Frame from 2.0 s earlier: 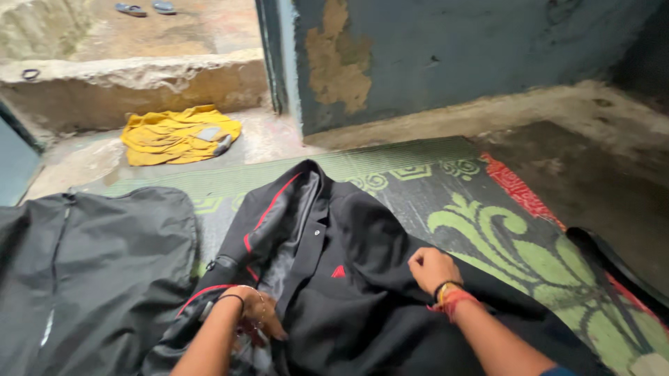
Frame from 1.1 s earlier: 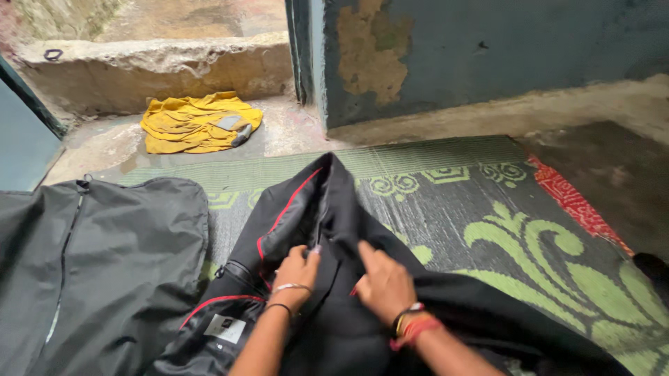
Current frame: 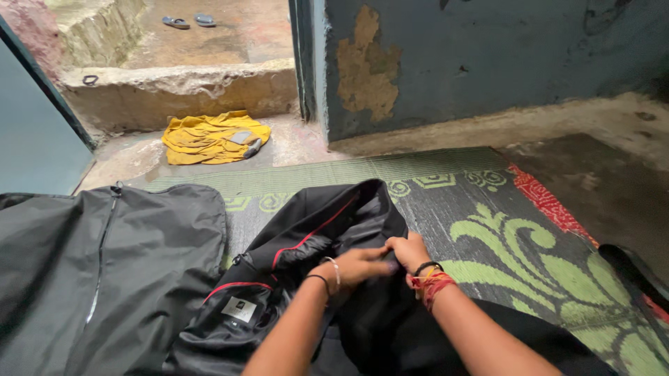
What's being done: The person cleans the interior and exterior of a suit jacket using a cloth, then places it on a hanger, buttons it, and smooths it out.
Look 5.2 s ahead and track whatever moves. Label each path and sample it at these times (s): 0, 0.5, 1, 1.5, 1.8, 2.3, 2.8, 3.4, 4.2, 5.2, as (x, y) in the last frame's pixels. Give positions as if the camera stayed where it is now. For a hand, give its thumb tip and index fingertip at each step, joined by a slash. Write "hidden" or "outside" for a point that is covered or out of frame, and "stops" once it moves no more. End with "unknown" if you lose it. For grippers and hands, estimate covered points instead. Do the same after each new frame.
black suit jacket: (334, 292) (333, 294) (343, 290) (355, 296) (355, 290) (365, 272) (372, 235) (360, 127) (387, 213) (412, 249)
left hand: (388, 270)/(387, 253) (326, 221)/(300, 175) (318, 202)/(311, 185) (371, 209)/(360, 195) (343, 203)/(356, 195) (289, 281)/(281, 216) (285, 233)/(281, 215) (220, 6)/outside (361, 255)/(365, 231) (371, 320)/(352, 302)
right hand: (385, 240)/(387, 239) (373, 223)/(371, 227) (408, 209)/(409, 199) (392, 184)/(380, 209) (406, 197)/(402, 199) (435, 163)/(423, 166) (441, 118)/(434, 121) outside (531, 148)/(516, 163) (399, 318)/(405, 283)

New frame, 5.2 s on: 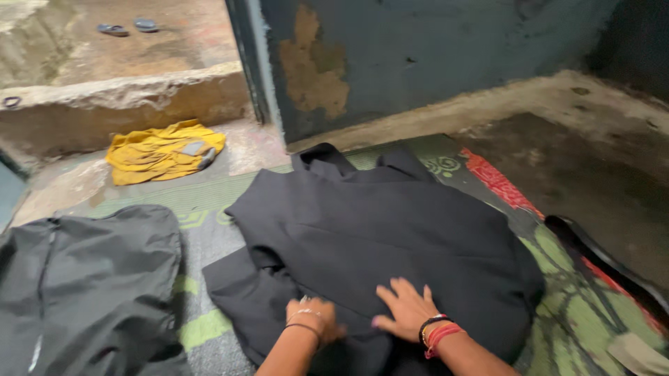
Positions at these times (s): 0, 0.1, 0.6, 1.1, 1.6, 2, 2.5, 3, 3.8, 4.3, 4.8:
black suit jacket: (382, 256) (375, 264) (375, 264) (375, 264) (390, 253) (398, 248) (381, 247) (354, 240) (361, 245) (376, 254) (379, 255)
small striped beige cloth: (638, 355) (638, 355) outside (650, 275) (332, 284) (324, 269) (256, 270) (230, 293) (226, 300) (286, 306) (287, 307)
left hand: (348, 332)/(330, 314) (374, 302)/(363, 286) outside/(620, 347) (547, 322)/(532, 271) (277, 270)/(256, 260) (261, 281)/(234, 291) (235, 290)/(235, 299) (227, 288)/(242, 277) (194, 267)/(211, 259) (279, 297)/(277, 278) (297, 331)/(292, 293)
right hand: (376, 324)/(381, 288) (402, 299)/(407, 267) (659, 369)/outside (637, 281)/(649, 265) (343, 277)/(353, 282) (342, 287)/(333, 278) (276, 291)/(270, 284) (240, 297)/(220, 281) (264, 314)/(236, 298) (290, 321)/(280, 312) (308, 325)/(295, 310)

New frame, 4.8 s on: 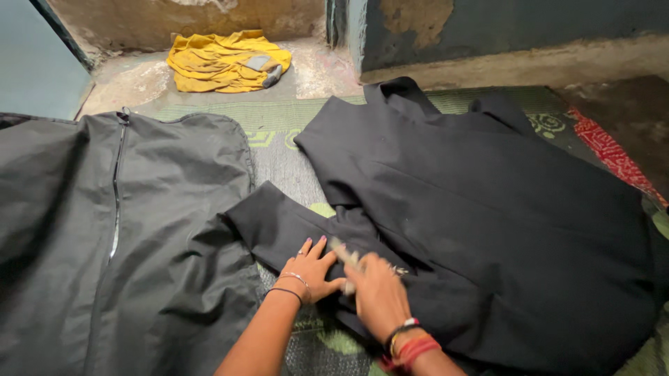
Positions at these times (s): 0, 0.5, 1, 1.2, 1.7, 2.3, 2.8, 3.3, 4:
black suit jacket: (460, 225) (458, 222) (474, 219) (492, 217) (486, 219) (482, 219) (464, 228) (440, 208) (440, 208)
small striped beige cloth: (353, 263) (588, 280) outside outside (431, 245) (429, 264) (395, 267) (417, 269) (382, 293)
left hand: (349, 286)/(345, 246) (317, 308)/(337, 242) (421, 337)/(432, 251) (405, 328)/(421, 247) (413, 217)/(421, 209) (374, 249)/(356, 242) (304, 304)/(294, 317) (350, 348)/(339, 260) (348, 329)/(341, 263)
right hand: (365, 283)/(353, 265) (581, 266)/(631, 281) outside outside (429, 251)/(437, 226) (424, 254)/(438, 229) (406, 264)/(409, 256) (416, 288)/(412, 266) (376, 299)/(390, 255)

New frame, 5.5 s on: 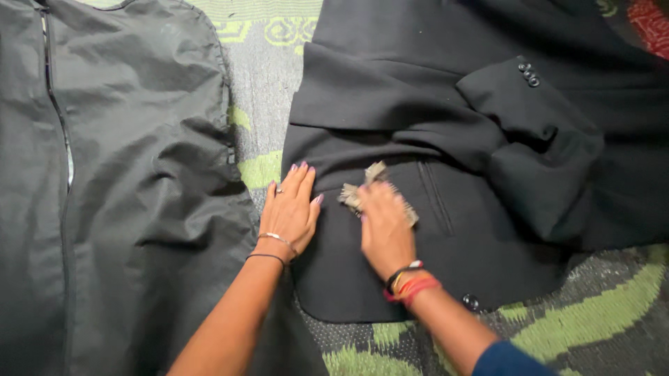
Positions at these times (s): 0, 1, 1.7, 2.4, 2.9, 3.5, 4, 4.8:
black suit jacket: (465, 131) (465, 131) (465, 131) (465, 131) (465, 131) (465, 131) (478, 147) (461, 140)
small striped beige cloth: (374, 194) (306, 228) (387, 228) (378, 218) (373, 212) (366, 175) (385, 205) (437, 146)
left hand: (322, 199)/(313, 167) (288, 189)/(290, 159) (377, 218)/(366, 175) (402, 239)/(386, 193) (364, 226)/(356, 197) (314, 163)/(304, 137) (300, 198)/(300, 172) (369, 242)/(354, 177)
right hand: (364, 215)/(362, 185) (306, 256)/(291, 232) (410, 269)/(392, 241) (547, 252)/(542, 233) (378, 251)/(367, 227) (386, 206)/(370, 181) (375, 225)/(381, 214) (442, 172)/(436, 157)

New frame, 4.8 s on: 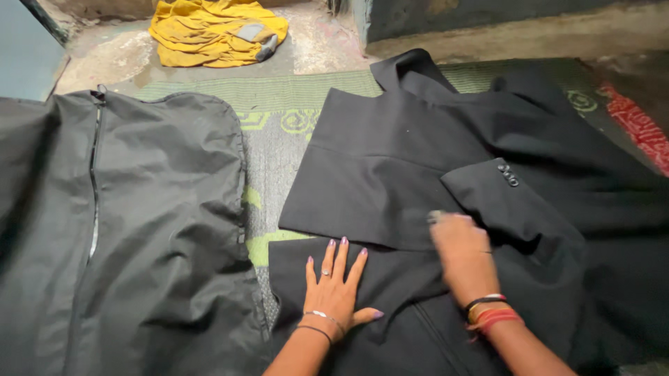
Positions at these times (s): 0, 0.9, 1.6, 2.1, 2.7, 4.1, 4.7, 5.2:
small striped beige cloth: (438, 219) (446, 207) (437, 225) (420, 227) (350, 196) (582, 206) (595, 214) (445, 169)
left hand: (379, 316)/(362, 249) (364, 303)/(358, 250) (403, 215)/(391, 181) (385, 263)/(350, 196) (342, 237)/(322, 176) (342, 234)/(309, 177) (421, 221)/(421, 174) (385, 215)/(386, 172)
right hand: (445, 244)/(437, 229) (476, 236)/(451, 225) (455, 234)/(436, 217) (390, 244)/(377, 211) (335, 221)/(325, 201) (593, 215)/(586, 209) (588, 232)/(579, 231) (439, 190)/(445, 172)

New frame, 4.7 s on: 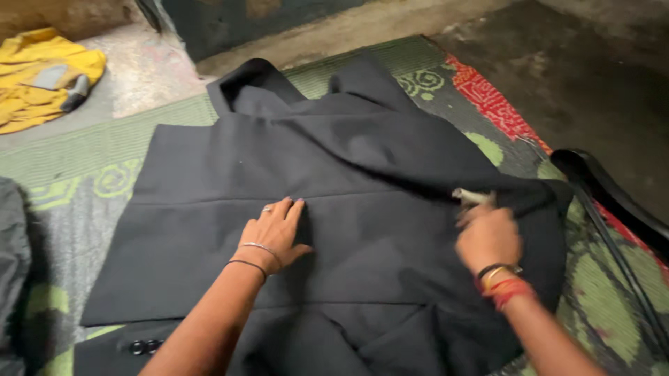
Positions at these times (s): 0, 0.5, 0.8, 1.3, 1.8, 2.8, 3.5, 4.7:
black suit jacket: (340, 225) (351, 215) (342, 222) (352, 244) (358, 234) (369, 246) (366, 291) (374, 266)
small striped beige cloth: (474, 201) (327, 186) (320, 196) (350, 197) (365, 188) (351, 208) (402, 327) (551, 295)
left hand: (308, 251)/(299, 198) (272, 252)/(264, 204) (239, 226)/(238, 173) (285, 278)/(287, 268) (324, 286)/(302, 209) (318, 252)/(306, 216) (295, 321)/(265, 327) (262, 197)/(225, 173)
right hand: (471, 220)/(464, 221) (327, 208)/(329, 188) (336, 208)/(331, 199) (360, 191)/(357, 177) (376, 207)/(375, 204) (337, 228)/(364, 203) (414, 354)/(414, 333) (585, 338)/(607, 333)

